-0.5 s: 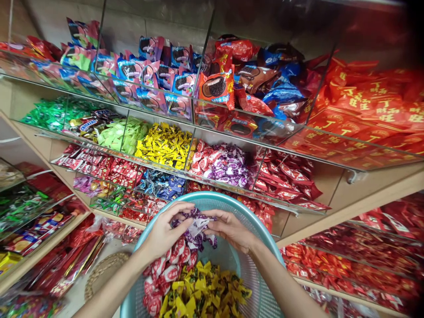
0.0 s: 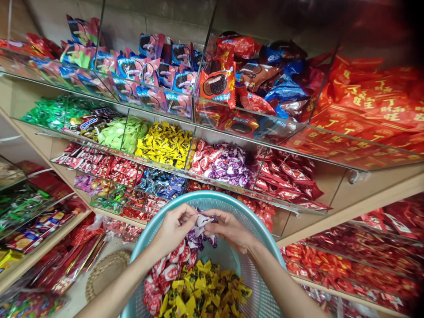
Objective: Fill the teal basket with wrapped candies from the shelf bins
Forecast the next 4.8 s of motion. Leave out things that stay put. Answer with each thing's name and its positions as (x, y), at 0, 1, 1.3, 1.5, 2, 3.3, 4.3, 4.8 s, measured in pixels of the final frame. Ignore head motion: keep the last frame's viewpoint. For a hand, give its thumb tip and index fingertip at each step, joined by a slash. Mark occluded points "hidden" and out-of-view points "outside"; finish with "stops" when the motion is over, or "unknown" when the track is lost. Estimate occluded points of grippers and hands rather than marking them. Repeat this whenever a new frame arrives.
left hand: (197, 216)/(197, 220) (192, 214)/(193, 218) (190, 214)/(191, 218) (188, 214)/(189, 219) (193, 216)/(195, 219) (196, 231)/(202, 219) (191, 224)/(196, 216) (197, 225)/(206, 216)
right hand: (207, 228)/(203, 215) (210, 215)/(208, 226) (205, 223)/(205, 210) (206, 219)/(204, 224) (206, 224)/(202, 216) (204, 233)/(200, 218) (205, 226)/(203, 217) (208, 222)/(205, 214)

